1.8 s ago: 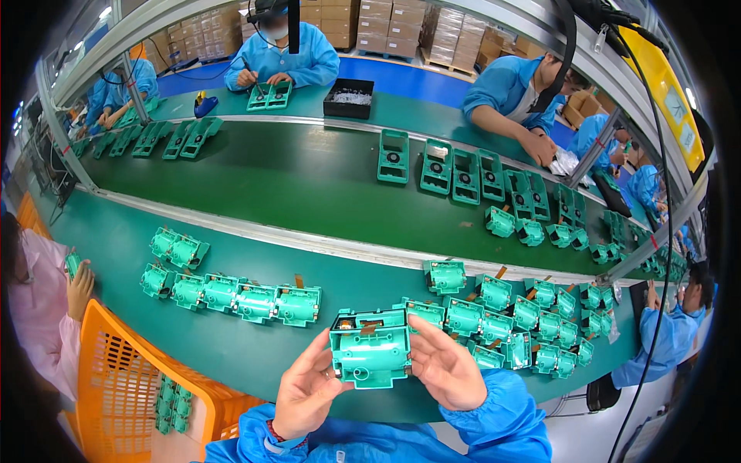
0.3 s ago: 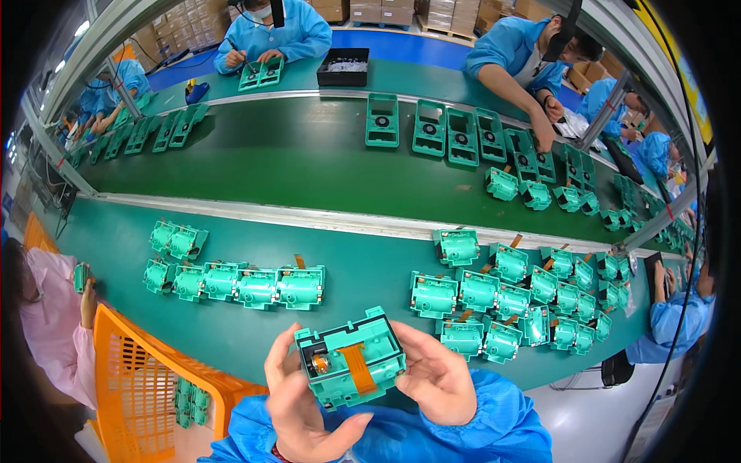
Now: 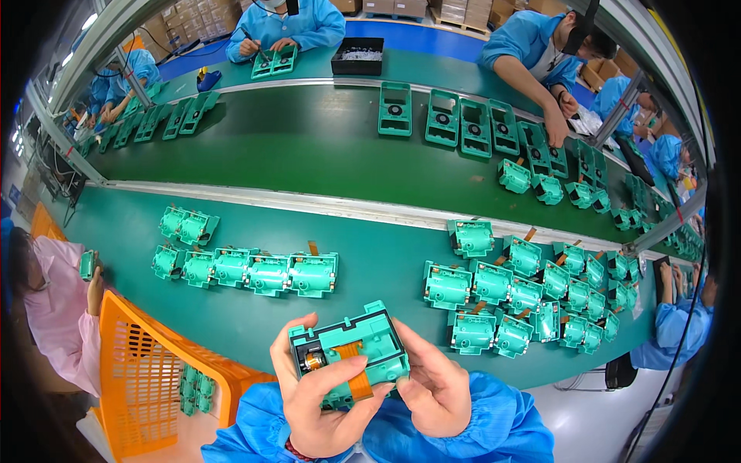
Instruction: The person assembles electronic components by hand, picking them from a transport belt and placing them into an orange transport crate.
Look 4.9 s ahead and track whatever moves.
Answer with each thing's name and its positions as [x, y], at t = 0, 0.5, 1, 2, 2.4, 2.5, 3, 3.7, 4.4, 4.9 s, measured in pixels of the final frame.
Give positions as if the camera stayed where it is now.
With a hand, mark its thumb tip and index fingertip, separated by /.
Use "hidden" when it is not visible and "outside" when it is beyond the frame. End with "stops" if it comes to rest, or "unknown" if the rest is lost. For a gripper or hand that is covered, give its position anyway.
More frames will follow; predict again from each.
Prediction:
green plastic housing with ribbon cable: [348, 358] [351, 360] [354, 361] [358, 366] [357, 367] [359, 363] [360, 357] [368, 358] [391, 344] [359, 321]
left hand: [387, 387]/[364, 358] [385, 387]/[353, 354] [397, 390]/[353, 351] [398, 394]/[361, 359] [398, 393]/[360, 361] [399, 391]/[361, 359] [401, 385]/[360, 354] [402, 384]/[355, 347] [394, 397]/[331, 323] [375, 344]/[344, 297]
right hand: [398, 379]/[395, 321] [408, 383]/[405, 352] [410, 382]/[417, 366] [413, 390]/[423, 378] [412, 392]/[417, 381] [412, 390]/[416, 379] [411, 384]/[418, 369] [419, 385]/[418, 332] [406, 388]/[403, 364] [433, 388]/[438, 344]

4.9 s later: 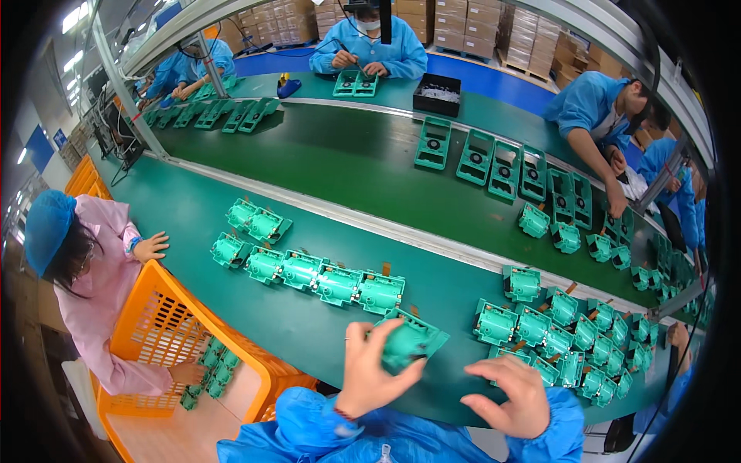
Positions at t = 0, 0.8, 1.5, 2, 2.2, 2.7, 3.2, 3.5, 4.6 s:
green plastic housing with ribbon cable: [410, 341] [419, 289] [431, 294] [376, 279] [207, 301] [232, 361] [261, 347] [261, 349] hidden
row of green plastic housings: [323, 279] [318, 280] [334, 283] [272, 287] [148, 337] [210, 404] [242, 389] [241, 389] hidden
green plastic housing with ribbon cable: [534, 220] [534, 220] [534, 220] [534, 220] hidden hidden hidden hidden [488, 225]
left hand: [418, 362]/[402, 320] [261, 293]/[275, 246] [293, 295]/[305, 254] [237, 319]/[234, 273] [138, 377]/[116, 336] [209, 428]/[193, 411] [239, 411]/[223, 397] [238, 411]/[222, 397] [400, 270]/[401, 250]
right hand: [460, 401]/[472, 367] [426, 321]/[419, 269] [401, 322]/[407, 273] [382, 312]/[363, 257] [237, 326]/[194, 279] [238, 383]/[218, 367] [268, 370]/[249, 357] [266, 370]/[248, 357] [484, 246]/[506, 213]

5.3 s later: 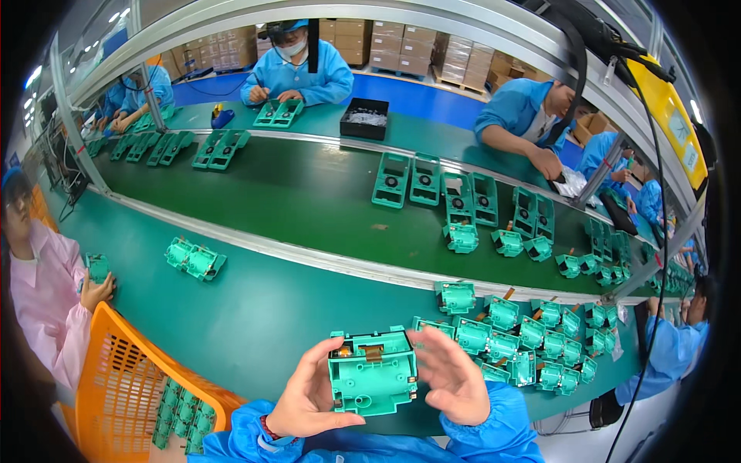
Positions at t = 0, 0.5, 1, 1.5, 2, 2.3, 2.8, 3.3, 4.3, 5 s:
green plastic housing with ribbon cable: [372, 372] [365, 384] [342, 381] [334, 376] [249, 306] [257, 311] stops
green plastic housing with ribbon cable: [461, 237] [461, 237] [461, 237] [461, 237] [452, 237] [413, 283] [392, 363] [399, 369] [408, 380] [383, 371]
left hand: [366, 422]/[343, 338] [354, 430]/[326, 349] [303, 389]/[339, 360] [279, 368]/[312, 344] [265, 319]/[233, 295] [378, 363]/[346, 306] [363, 401]/[349, 334] [370, 410]/[355, 344] [403, 411]/[361, 359] [343, 381]/[368, 349]
right hand: [414, 408]/[423, 331] [404, 386]/[378, 354] [359, 426]/[393, 358] [380, 436]/[395, 368] [453, 259]/[462, 221] [419, 312]/[423, 260] [435, 381]/[426, 332] [436, 373]/[412, 347] [422, 400]/[415, 383] [435, 414]/[441, 376]

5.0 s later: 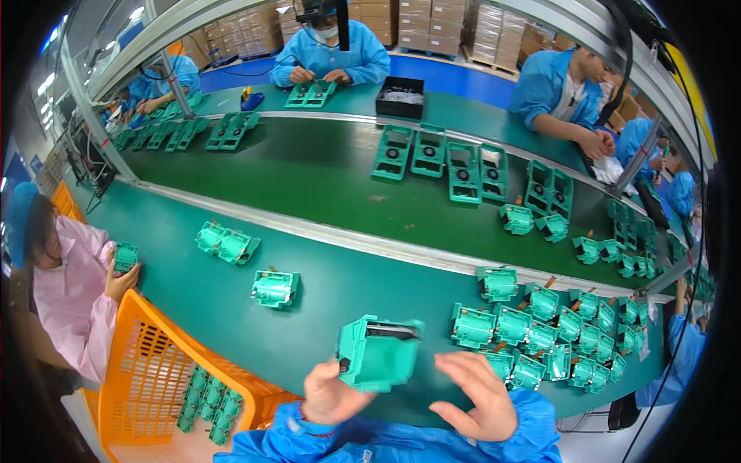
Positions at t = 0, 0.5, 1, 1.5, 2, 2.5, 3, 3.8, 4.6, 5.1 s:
green plastic housing with ribbon cable: [379, 353] [300, 296] [307, 298] stops
green plastic housing with ribbon cable: [516, 219] [511, 219] [460, 341] [430, 372] [438, 384] [403, 378] [365, 304] stops
green plastic housing with ribbon cable: [552, 227] [552, 227] [552, 227] [552, 227] [552, 227] [552, 227] [552, 227] [513, 281] [474, 366] [473, 364]
left hand: [339, 362]/[371, 330] [314, 312]/[280, 287] [430, 380]/[408, 308] [404, 413]/[384, 344] [417, 431]/[396, 370] [350, 380]/[404, 355] [379, 321]/[359, 289] [447, 357]/[429, 303] [428, 401]/[418, 342] [426, 410]/[417, 357]
right hand: [435, 405]/[444, 363] [510, 242]/[519, 205] [455, 375]/[474, 306] [464, 377]/[439, 354] [453, 407]/[451, 390] [414, 422]/[457, 349] [520, 303]/[528, 268] [505, 313]/[516, 260] [492, 366]/[470, 339] [487, 379]/[485, 368]

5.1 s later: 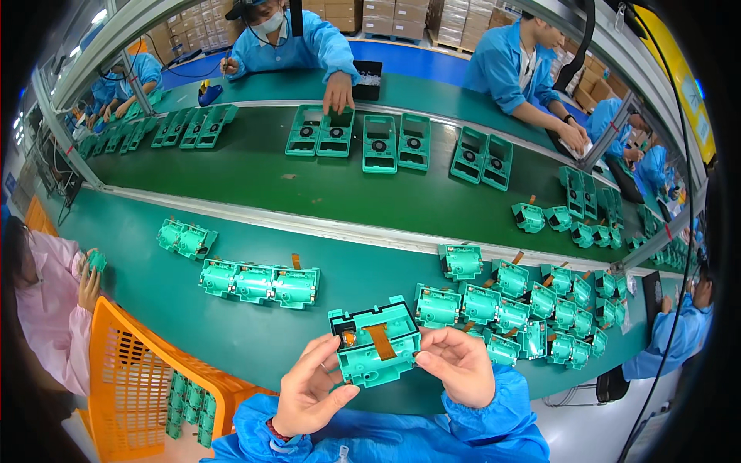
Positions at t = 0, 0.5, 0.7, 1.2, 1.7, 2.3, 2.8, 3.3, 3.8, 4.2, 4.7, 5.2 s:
green plastic housing with ribbon cable: [219, 278] [219, 278] [219, 278] [219, 278] [219, 278] [219, 278] [219, 278] [219, 278] [219, 278] [219, 278] [219, 278] [240, 277]
green plastic housing with ribbon cable: [255, 284] [255, 284] [255, 284] [255, 284] [255, 284] [255, 284] [255, 284] [255, 284] [255, 284] [255, 284] [255, 284] [271, 282]
green plastic housing with ribbon cable: [375, 343] [353, 364] [353, 364] [358, 366] [358, 366] [358, 366] [361, 367] [363, 367] [358, 360] [297, 357] [360, 285] [360, 284]
left hand: [355, 392]/[336, 335] [358, 400]/[344, 367] [370, 404]/[371, 383] [375, 405]/[379, 386] [375, 406]/[378, 387] [374, 406]/[381, 386] [371, 406]/[380, 385] [369, 404]/[382, 385] [327, 391]/[306, 357] [264, 355]/[239, 329] [268, 290]/[258, 234] [247, 300]/[257, 254]
right hand: [421, 361]/[418, 349] [383, 377]/[381, 379] [384, 379]/[384, 380] [387, 383]/[384, 386] [389, 380]/[383, 385] [388, 381]/[382, 387] [391, 380]/[388, 381] [382, 395]/[389, 375] [384, 392]/[378, 343] [320, 383]/[313, 339] [369, 317]/[373, 260] [336, 313]/[335, 265]

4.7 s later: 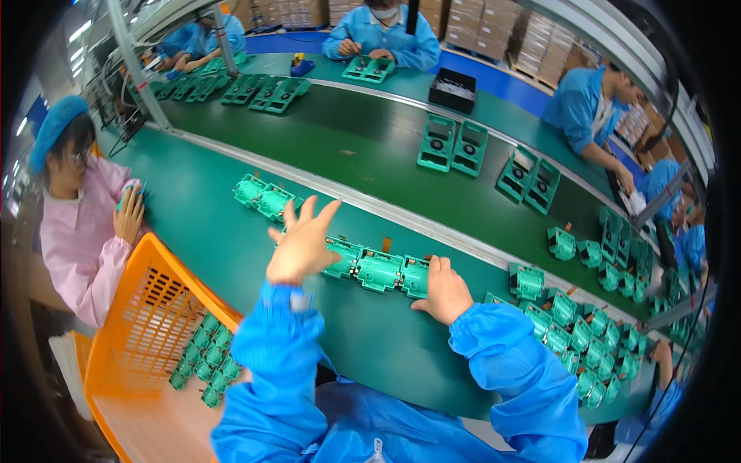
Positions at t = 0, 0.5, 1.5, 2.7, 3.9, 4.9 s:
green plastic housing with ribbon cable: [299, 247] [304, 246] [136, 425] [179, 410] stops
green plastic housing with ribbon cable: [339, 258] [336, 258] [138, 414] [187, 401] [190, 400] [199, 398]
green plastic housing with ribbon cable: [379, 270] [377, 271] [150, 397] [198, 387] [200, 381] [207, 381]
green plastic housing with ribbon cable: [419, 278] [419, 277] [161, 377] [203, 374] [193, 369] [193, 369]
left hand: [333, 264]/[336, 209] [303, 270]/[324, 228] [153, 428]/[133, 408] [199, 413]/[184, 398] [204, 381]/[191, 376] [203, 411]/[186, 396]
right hand: [418, 310]/[435, 257] [388, 299]/[398, 254] [173, 395]/[153, 375] [203, 379]/[193, 373] [189, 348]/[177, 334] [202, 351]/[188, 339]

